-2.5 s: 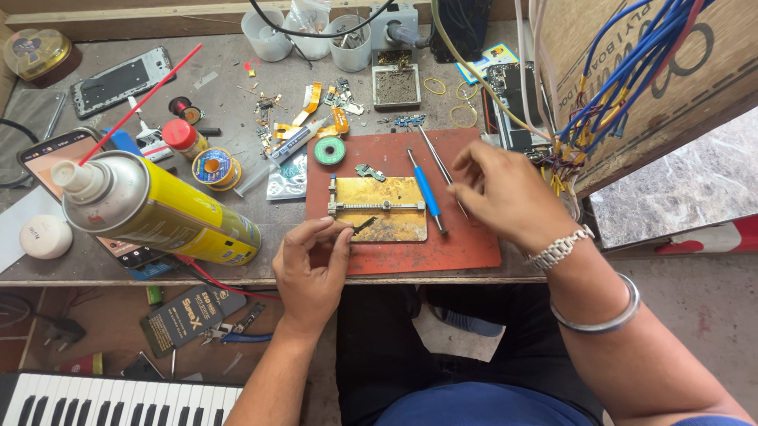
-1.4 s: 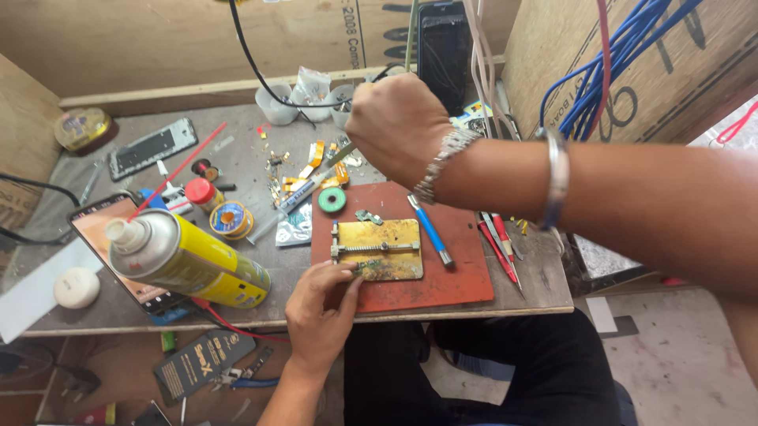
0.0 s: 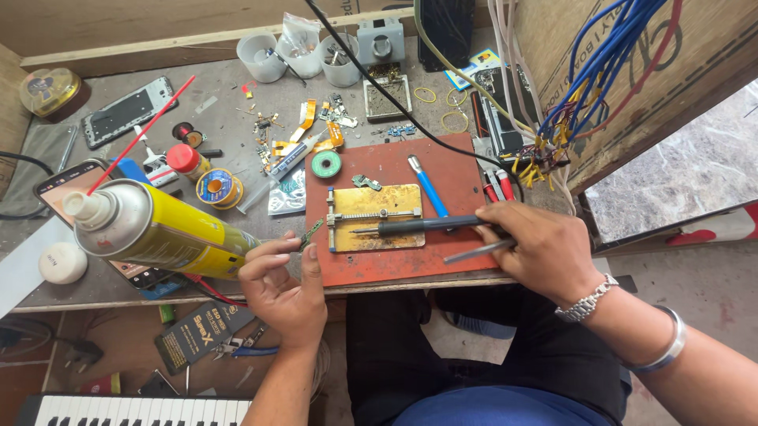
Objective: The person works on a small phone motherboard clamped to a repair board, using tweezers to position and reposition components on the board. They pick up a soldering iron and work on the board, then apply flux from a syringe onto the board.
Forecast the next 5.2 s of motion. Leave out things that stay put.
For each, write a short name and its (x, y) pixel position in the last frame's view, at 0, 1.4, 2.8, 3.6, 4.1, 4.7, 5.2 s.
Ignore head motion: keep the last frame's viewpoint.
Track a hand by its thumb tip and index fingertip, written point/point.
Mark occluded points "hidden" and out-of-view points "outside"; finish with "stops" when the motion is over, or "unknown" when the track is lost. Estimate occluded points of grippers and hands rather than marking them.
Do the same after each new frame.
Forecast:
small green circuit board: (311, 232) (356, 244) stops
metal tweezers: (480, 251) (487, 298) (482, 300) (479, 302) (486, 299) (477, 273) (420, 269)
left hand: (312, 250)/(281, 257) (371, 261)/(353, 275) (364, 265)/(350, 276) stops
right hand: (480, 231)/(483, 215) (463, 250)/(461, 247) (462, 252)/(458, 249) (458, 254)/(455, 250) (459, 255)/(463, 242) (440, 260)/(433, 256) (393, 269)/(398, 255)

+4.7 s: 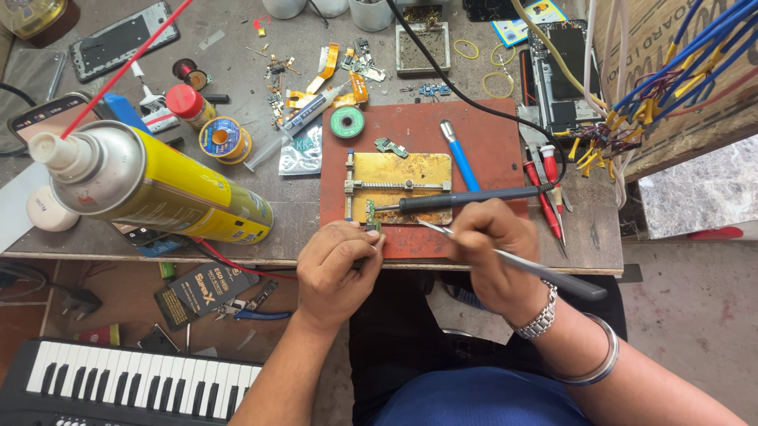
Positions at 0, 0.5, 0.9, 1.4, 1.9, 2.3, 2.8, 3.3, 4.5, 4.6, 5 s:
metal tweezers: (509, 258) (442, 247) (443, 236) stops
right hand: (469, 240)/(459, 234) (413, 244)/(419, 229) (417, 236)/(417, 220) stops

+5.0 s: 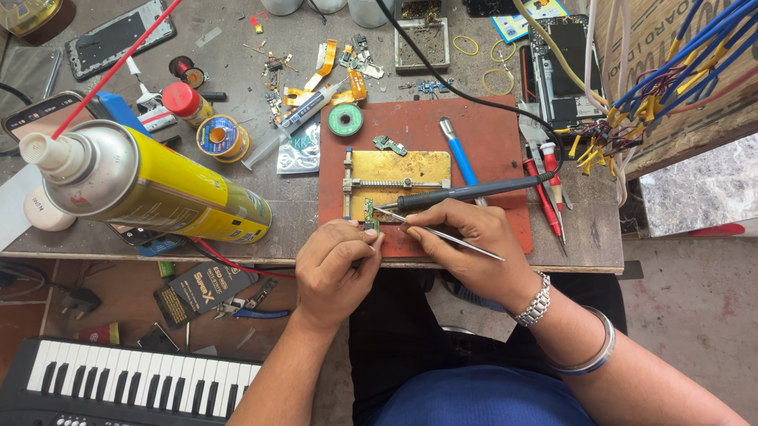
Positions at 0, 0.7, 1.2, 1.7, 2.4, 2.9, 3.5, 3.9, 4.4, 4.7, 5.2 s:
small green circuit board: (370, 214) (370, 215) (370, 214) (369, 215) (369, 215) (340, 210) (355, 216) (361, 216) (364, 215) (371, 217) (374, 220)

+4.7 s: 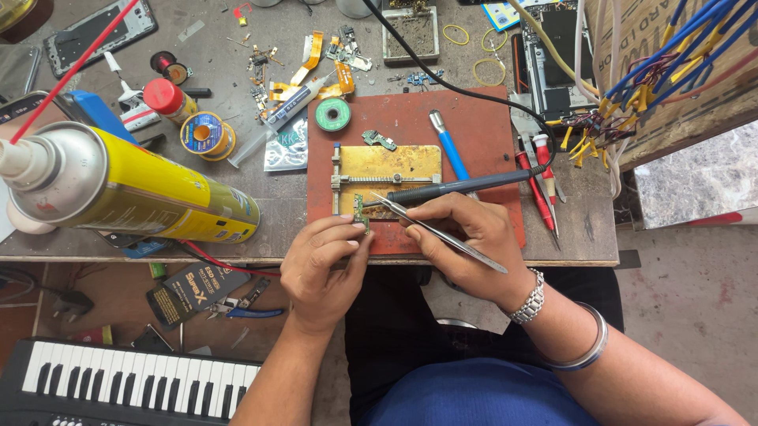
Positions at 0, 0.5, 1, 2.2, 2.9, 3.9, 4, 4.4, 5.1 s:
metal tweezers: (441, 232) (440, 233) (437, 236) (431, 236) (430, 231) (494, 243) (517, 252) (553, 228) (530, 216)
right hand: (416, 231)/(416, 215) (416, 232)/(415, 216) (412, 234)/(412, 218) (407, 236)/(405, 221) (405, 232)/(403, 217) (484, 268)/(481, 238) (511, 291)/(499, 240) (563, 285)/(537, 243) (536, 238)/(526, 215)

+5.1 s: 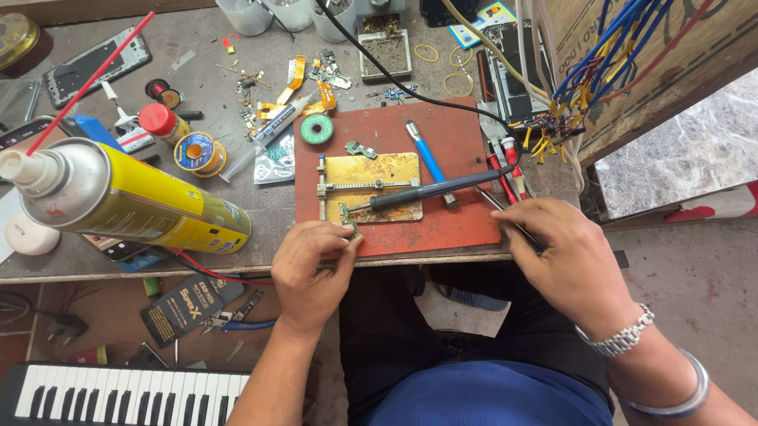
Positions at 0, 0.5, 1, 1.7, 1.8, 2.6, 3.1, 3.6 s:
metal tweezers: (502, 213) (482, 193) hidden hidden hidden (508, 227) stops
flux paste syringe: (267, 134) (267, 134) (267, 134) hidden hidden (433, 178) (424, 181) (416, 182)
right hand: (511, 234)/(500, 213) (501, 220)/(507, 203) (317, 180)/(301, 159) (252, 116)/(226, 116) (247, 109)/(209, 101) (422, 202)/(521, 131) (408, 203)/(480, 148) (403, 203)/(472, 147)

